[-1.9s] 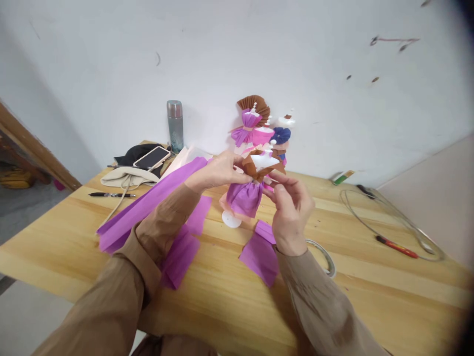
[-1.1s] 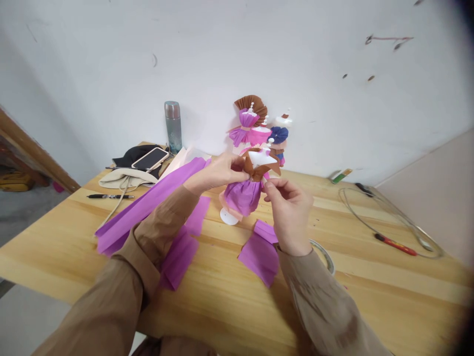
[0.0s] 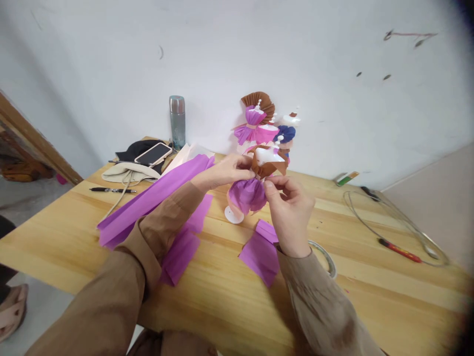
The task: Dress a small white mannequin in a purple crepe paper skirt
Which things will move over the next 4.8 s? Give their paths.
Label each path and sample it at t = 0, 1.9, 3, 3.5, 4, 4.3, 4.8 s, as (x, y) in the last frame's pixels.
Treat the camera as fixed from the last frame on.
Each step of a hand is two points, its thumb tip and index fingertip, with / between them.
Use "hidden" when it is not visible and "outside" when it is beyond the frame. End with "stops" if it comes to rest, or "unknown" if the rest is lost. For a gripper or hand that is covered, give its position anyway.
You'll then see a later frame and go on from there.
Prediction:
right hand: (266, 182)/(265, 183) (262, 183)/(263, 189) (267, 181)/(265, 188) (266, 186)/(270, 185) (262, 184)/(280, 179) (267, 182)/(275, 182) (274, 186)/(273, 190)

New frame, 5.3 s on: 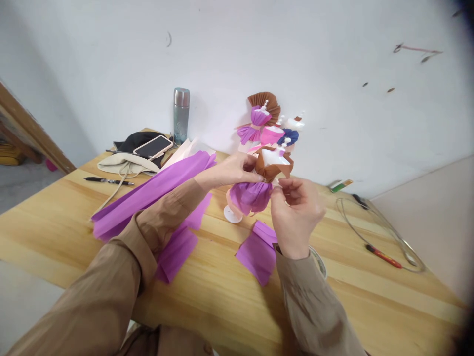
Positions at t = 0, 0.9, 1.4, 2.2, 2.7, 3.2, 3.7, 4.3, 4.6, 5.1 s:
right hand: (277, 188)/(277, 186) (278, 191)/(279, 182) (279, 188)/(277, 186) (277, 188)/(281, 182) (277, 189)/(278, 188) (272, 191)/(269, 192) (269, 188)/(265, 190) (268, 187)/(264, 188) stops

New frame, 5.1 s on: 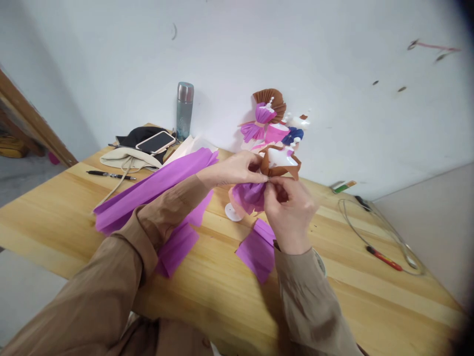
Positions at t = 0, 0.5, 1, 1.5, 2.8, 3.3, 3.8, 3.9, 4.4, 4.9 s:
left hand: (268, 180)/(258, 179) (268, 180)/(259, 179) (259, 170)/(251, 173) (259, 176)/(262, 181) (263, 178)/(269, 178) (264, 180)/(272, 177) (261, 177)/(268, 178) (263, 178)/(270, 178) (265, 179)/(275, 179) (266, 179)/(272, 178)
right hand: (271, 184)/(265, 184) (271, 182)/(265, 183) (272, 184)/(265, 183) (270, 185)/(265, 183) (267, 189)/(262, 179) (272, 188)/(267, 182) (273, 190)/(264, 185) (277, 189)/(269, 187) (275, 182)/(275, 189) (277, 180)/(274, 190)

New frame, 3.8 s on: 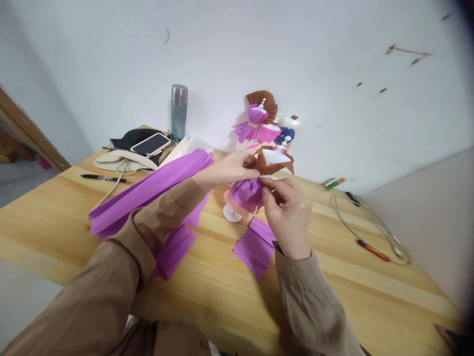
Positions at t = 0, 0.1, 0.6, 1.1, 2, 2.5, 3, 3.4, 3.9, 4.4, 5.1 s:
right hand: (267, 189)/(258, 184) (270, 188)/(263, 186) (268, 181)/(268, 188) (270, 179)/(268, 189) (264, 182)/(271, 183) (272, 182)/(275, 185) (276, 182)/(273, 186) (272, 183)/(275, 186) (278, 177)/(276, 171) (267, 178)/(264, 171) (269, 176)/(265, 171)

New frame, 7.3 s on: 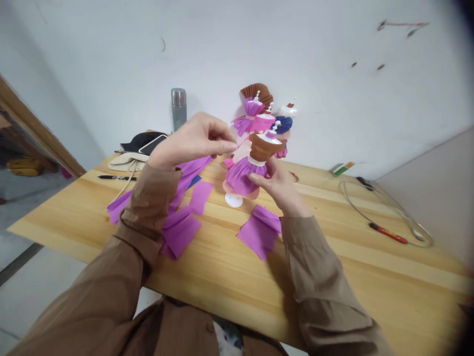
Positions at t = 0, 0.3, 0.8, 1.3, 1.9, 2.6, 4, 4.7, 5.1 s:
small mannequin in brown top and purple paper skirt: (253, 169) (256, 169) (264, 154) (265, 157) (264, 157) (262, 161) (260, 166) stops
left hand: (235, 148)/(231, 152) (228, 173)/(213, 174) (246, 182)/(245, 183) (251, 183)/(246, 187) (248, 179)/(242, 185) (240, 173)/(236, 181) (231, 168)/(234, 178) (228, 164)/(229, 174) (213, 142)/(221, 152)
right hand: (247, 175)/(251, 157) (250, 167)/(255, 162) (262, 150)/(277, 155) (261, 151)/(270, 154) (260, 152)/(266, 154) (263, 157)/(267, 154) (258, 165)/(261, 161) (259, 169)/(261, 156) (282, 167)/(282, 163)

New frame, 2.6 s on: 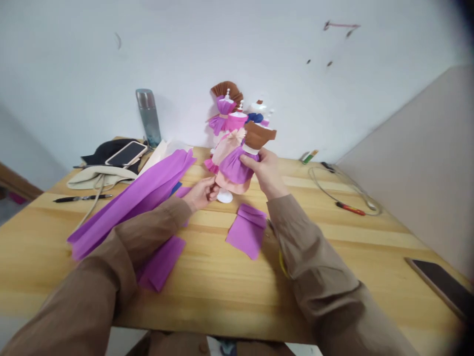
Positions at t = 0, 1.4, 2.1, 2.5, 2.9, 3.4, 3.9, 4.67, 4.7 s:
short purple crepe paper strip: (252, 216) (252, 216) (252, 216) (252, 216) (252, 216) (249, 216) (231, 229) (225, 223) (224, 222)
left hand: (222, 174)/(219, 183) (213, 170)/(218, 180) (210, 167)/(212, 177) (190, 145)/(200, 155) (167, 113)/(183, 125) (187, 212)/(187, 210) (221, 224)/(213, 224) (212, 222)/(213, 223) (212, 221)/(211, 225)
right hand: (242, 156)/(246, 152) (239, 165)/(241, 161) (240, 169)/(240, 156) (262, 164)/(261, 160) (259, 176)/(257, 174) (243, 230)/(242, 235) (230, 233)/(225, 201) (236, 226)/(235, 226) (237, 225)/(236, 226)

